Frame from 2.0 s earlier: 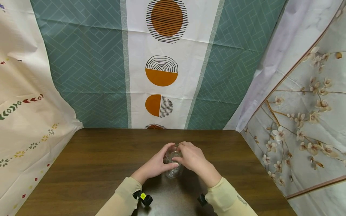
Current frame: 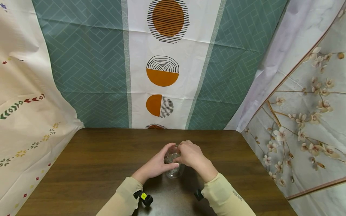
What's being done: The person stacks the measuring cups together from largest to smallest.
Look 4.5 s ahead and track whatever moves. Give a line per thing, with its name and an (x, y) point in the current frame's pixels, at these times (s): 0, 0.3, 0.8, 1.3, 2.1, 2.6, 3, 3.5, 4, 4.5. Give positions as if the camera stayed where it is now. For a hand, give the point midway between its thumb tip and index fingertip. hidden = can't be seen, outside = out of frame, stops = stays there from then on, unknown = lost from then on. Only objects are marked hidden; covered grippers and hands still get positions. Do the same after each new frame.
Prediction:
right hand: (174, 160) (174, 160) (174, 160) (174, 160) (175, 160) (175, 160) (175, 158) (174, 156) (176, 154) (177, 153)

